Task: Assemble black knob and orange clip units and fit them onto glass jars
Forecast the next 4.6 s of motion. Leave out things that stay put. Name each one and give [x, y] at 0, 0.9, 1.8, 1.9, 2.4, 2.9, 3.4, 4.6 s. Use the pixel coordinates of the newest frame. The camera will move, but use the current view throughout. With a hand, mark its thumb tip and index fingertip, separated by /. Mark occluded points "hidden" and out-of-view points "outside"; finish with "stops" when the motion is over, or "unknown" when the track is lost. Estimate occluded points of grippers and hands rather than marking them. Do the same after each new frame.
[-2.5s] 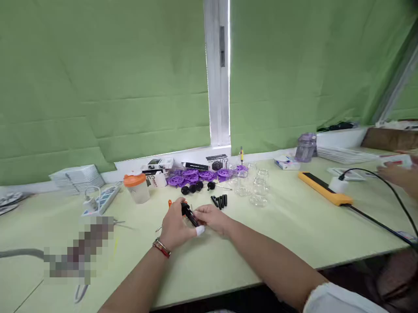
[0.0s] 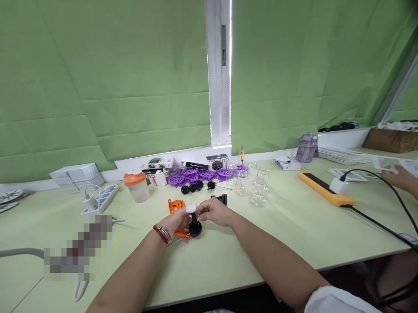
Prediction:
right hand: [197, 221]/[196, 218] [197, 224]/[198, 218] [198, 229]/[199, 218] stops

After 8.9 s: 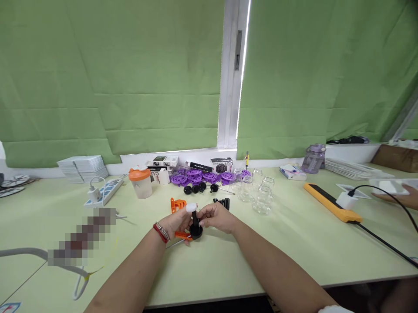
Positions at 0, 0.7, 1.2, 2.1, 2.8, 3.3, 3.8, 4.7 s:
black pump assembly with orange lever: [195, 229] [191, 203] [204, 199] [193, 201] [167, 196] [169, 195] [171, 193] [168, 193]
left hand: [198, 203]/[203, 221] [168, 191]/[190, 194] [207, 227]/[196, 199] [187, 200]/[186, 202] [166, 195]/[165, 198] [165, 194]/[162, 196] [170, 193]/[163, 187] unknown
right hand: [201, 226]/[198, 219] [202, 212]/[201, 221] [196, 211]/[195, 228] [203, 212]/[204, 215] [204, 210]/[204, 205] [203, 214]/[202, 211] [203, 215]/[200, 213] [203, 217]/[202, 218]

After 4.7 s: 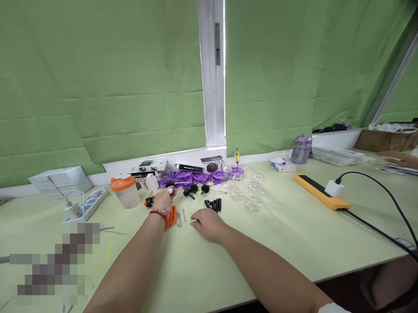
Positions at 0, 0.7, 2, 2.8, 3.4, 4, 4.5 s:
black knob with metal rod: hidden [143, 192] [156, 205] [177, 208] [184, 219] [159, 207] [161, 208]
orange lever clip: [167, 222] [161, 219] [177, 230] [196, 203] [187, 214] [161, 200] [164, 200]
right hand: [193, 223]/[192, 224] [164, 224]/[167, 220] [189, 229]/[182, 226] [203, 207]/[204, 203] [195, 212]/[197, 214] [184, 227]/[180, 223] [190, 232]/[189, 233]

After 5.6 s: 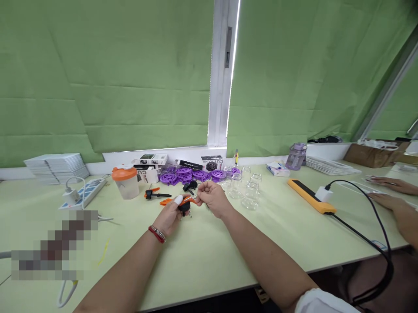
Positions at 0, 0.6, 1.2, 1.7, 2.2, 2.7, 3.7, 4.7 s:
orange lever clip: [187, 200] [194, 205] [186, 207] [185, 200] [184, 194] [189, 200] [181, 197] [178, 196]
black plastic tube: [218, 201] [218, 201] [218, 201] [218, 201] [218, 201] [218, 201] [218, 201] [208, 200]
left hand: [183, 195]/[190, 196] [188, 199]/[195, 201] [187, 199]/[190, 206] [184, 196]/[187, 200] [179, 197]/[185, 196] [184, 200]/[188, 198] [184, 200]/[181, 205] [180, 199]/[178, 203]
right hand: [197, 195]/[200, 189] [197, 194]/[197, 188] [189, 204]/[187, 201] [190, 212]/[181, 199] [189, 214]/[187, 210] [190, 215]/[190, 212] [220, 198]/[218, 199] [208, 202]/[204, 201]

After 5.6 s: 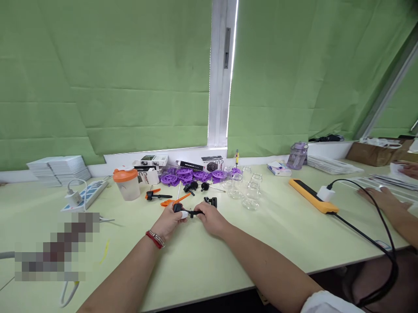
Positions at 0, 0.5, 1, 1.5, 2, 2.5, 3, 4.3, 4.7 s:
black knob with metal rod: [178, 208] [178, 208] [178, 209] [179, 209] [179, 209] [182, 198] [185, 198] [187, 205] [186, 205]
left hand: [189, 213]/[183, 206] [188, 214]/[182, 207] [190, 215]/[183, 207] [189, 215]/[183, 206] [188, 215]/[182, 204] [192, 212]/[183, 191] [196, 221]/[184, 188] [197, 223]/[190, 193] [197, 222]/[188, 192]
right hand: [199, 215]/[194, 214] [199, 216]/[194, 215] [199, 217]/[195, 216] [200, 217]/[195, 215] [200, 218]/[194, 216] [191, 213]/[191, 212] [194, 213]/[194, 212] [192, 220]/[191, 213] [191, 219]/[188, 213]

